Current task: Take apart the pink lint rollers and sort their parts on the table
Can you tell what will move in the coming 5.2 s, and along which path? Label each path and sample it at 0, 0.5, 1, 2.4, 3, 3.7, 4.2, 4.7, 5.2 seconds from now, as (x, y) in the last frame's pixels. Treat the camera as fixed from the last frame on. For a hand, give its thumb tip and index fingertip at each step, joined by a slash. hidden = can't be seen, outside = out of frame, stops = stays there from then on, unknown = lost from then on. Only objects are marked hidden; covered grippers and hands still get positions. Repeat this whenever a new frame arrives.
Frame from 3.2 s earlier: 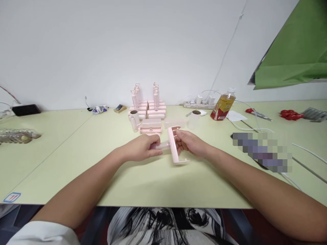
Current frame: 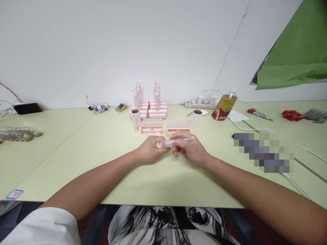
translucent pink roller handle: (176, 142) (200, 123) stops
pink handle cap with loop: (158, 145) (160, 142) (163, 142) (194, 130) stops
left hand: (171, 148)/(164, 152) (163, 143)/(159, 146) (167, 146)/(165, 142) (165, 154)/(164, 155) stops
right hand: (177, 138)/(172, 137) (198, 123)/(201, 125) (197, 122)/(203, 119) (195, 138)/(204, 141) (177, 156)/(182, 157) (176, 154)/(175, 153) stops

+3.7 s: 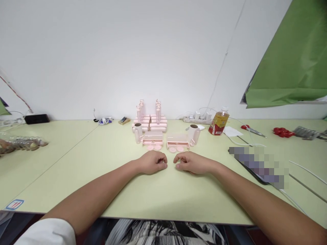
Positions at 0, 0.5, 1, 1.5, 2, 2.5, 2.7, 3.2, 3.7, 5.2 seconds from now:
white adhesive roll: (192, 132) (192, 132) (192, 132) (192, 132) (192, 132) (192, 132) (193, 132) (197, 132) (198, 123) (166, 155)
left hand: (166, 167)/(165, 167) (166, 167)/(166, 166) (166, 166)/(166, 166) (166, 167)/(165, 166) (166, 167)/(166, 167) (165, 167)/(165, 167) (166, 167)/(165, 167) (166, 167)/(165, 167) (168, 164)/(169, 156) (171, 167)/(167, 159)
right hand: (176, 167)/(175, 166) (176, 167)/(175, 165) (176, 167)/(174, 165) (176, 168)/(174, 165) (177, 164)/(174, 162) (204, 134)/(197, 124) (203, 134)/(197, 125) (204, 132)/(202, 130) (205, 124)/(204, 130) (176, 153)/(180, 152)

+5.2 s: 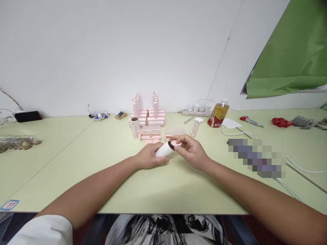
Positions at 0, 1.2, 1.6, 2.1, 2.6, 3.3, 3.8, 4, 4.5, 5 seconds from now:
white adhesive roll: (164, 150) (165, 150) (164, 148) (161, 148) (159, 151) (160, 144) (162, 146) (163, 146) (165, 147) (170, 148)
round pink roll end cap: (176, 144) (174, 146) (171, 143) (166, 142) (155, 139) hidden hidden hidden hidden hidden
round pink roll end cap: (172, 143) (172, 143) (172, 143) (172, 143) (172, 143) (176, 145) (174, 148) (174, 148) (177, 148) (183, 148)
left hand: (169, 160)/(165, 153) (169, 162)/(167, 153) (169, 158)/(168, 149) (167, 156)/(165, 147) (161, 144)/(154, 141) (153, 138)/(151, 137) (155, 138)/(154, 139) (155, 138)/(154, 139) (158, 137)/(156, 140) (167, 147)/(165, 146)
right hand: (175, 147)/(178, 146) (172, 153)/(172, 147) (172, 154)/(172, 142) (174, 154)/(173, 134) (174, 151)/(169, 142) (181, 152)/(176, 150) (173, 144)/(172, 140) (172, 146)/(169, 140) (171, 145)/(168, 140) (180, 135)/(171, 140)

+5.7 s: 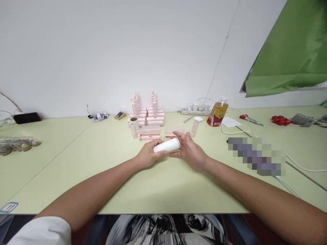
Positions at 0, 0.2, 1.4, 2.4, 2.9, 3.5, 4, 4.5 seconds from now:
pink lint roller frame: (169, 137) (169, 137) (175, 141) (167, 152) (167, 162) (166, 163) (164, 165) (165, 168)
white adhesive roll: (167, 146) (165, 143) (155, 143) (151, 138) (159, 148) (159, 150) (159, 155) (160, 157)
round pink roll end cap: (179, 143) (176, 138) (159, 132) hidden hidden hidden hidden hidden
left hand: (168, 152)/(167, 146) (167, 148)/(164, 144) (157, 140)/(157, 132) (153, 134)/(151, 129) (162, 145)/(162, 136) (162, 149)/(164, 137) (160, 154)/(167, 142) (164, 154)/(171, 145)
right hand: (186, 131)/(173, 131) (175, 145)/(175, 129) (188, 146)/(187, 145) (178, 149)/(174, 145) (175, 148)/(170, 146) (172, 148)/(171, 149) (171, 144)/(171, 151) (170, 148)/(172, 151)

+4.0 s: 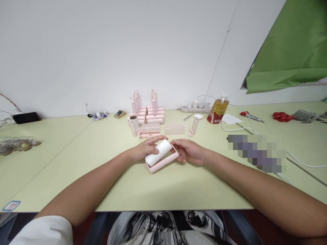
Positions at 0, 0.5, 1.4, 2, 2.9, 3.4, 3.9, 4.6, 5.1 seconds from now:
pink lint roller frame: (164, 163) (165, 165) (164, 167) (161, 159) (161, 158) (164, 160) (163, 159) (160, 144) (159, 143)
translucent pink roller handle: (195, 126) (195, 126) (195, 126) (195, 126) (195, 126) (195, 126) (194, 124) (181, 135) (173, 146)
white adhesive roll: (158, 152) (160, 155) (159, 157) (157, 150) (159, 151) (160, 151) (160, 151) (153, 142) (153, 141)
left hand: (160, 152)/(167, 140) (164, 152)/(170, 142) (164, 152)/(172, 145) (160, 147)/(166, 138) (162, 148)/(168, 139) (164, 158)/(168, 141) (164, 156)/(168, 142) (155, 138)/(159, 131) (156, 139)/(159, 131)

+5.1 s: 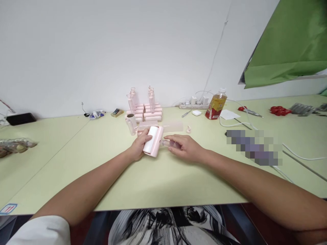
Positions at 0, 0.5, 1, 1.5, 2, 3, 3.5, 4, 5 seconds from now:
pink lint roller frame: (157, 142) (161, 145) (154, 136) (153, 134) (155, 138) (157, 137) (150, 133) (151, 132) (165, 138)
translucent pink roller handle: (170, 144) (171, 147) (170, 136) (168, 134) (169, 139) (172, 136) (164, 139) (153, 142) (158, 143)
pink handle cap with loop: (189, 130) (189, 130) (189, 129) (182, 132) (185, 140) (188, 136) (174, 143) (157, 156) (146, 165)
white adhesive roll: (151, 140) (155, 143) (147, 135) (146, 134) (148, 137) (149, 137) (141, 131) (149, 123) (169, 131)
left hand: (154, 137)/(157, 129) (162, 147)/(160, 133) (155, 138)/(152, 125) (154, 137)/(150, 125) (156, 140)/(152, 127) (157, 137)/(153, 128) (161, 141)/(163, 131) (160, 140)/(155, 145) (163, 146)/(161, 147)
right hand: (170, 148)/(164, 141) (168, 150)/(164, 147) (184, 127)/(185, 124) (181, 130)/(179, 129) (183, 132)/(174, 134) (186, 124)/(185, 131) (170, 134)/(170, 138) (178, 133)/(176, 126) (180, 127)/(180, 125)

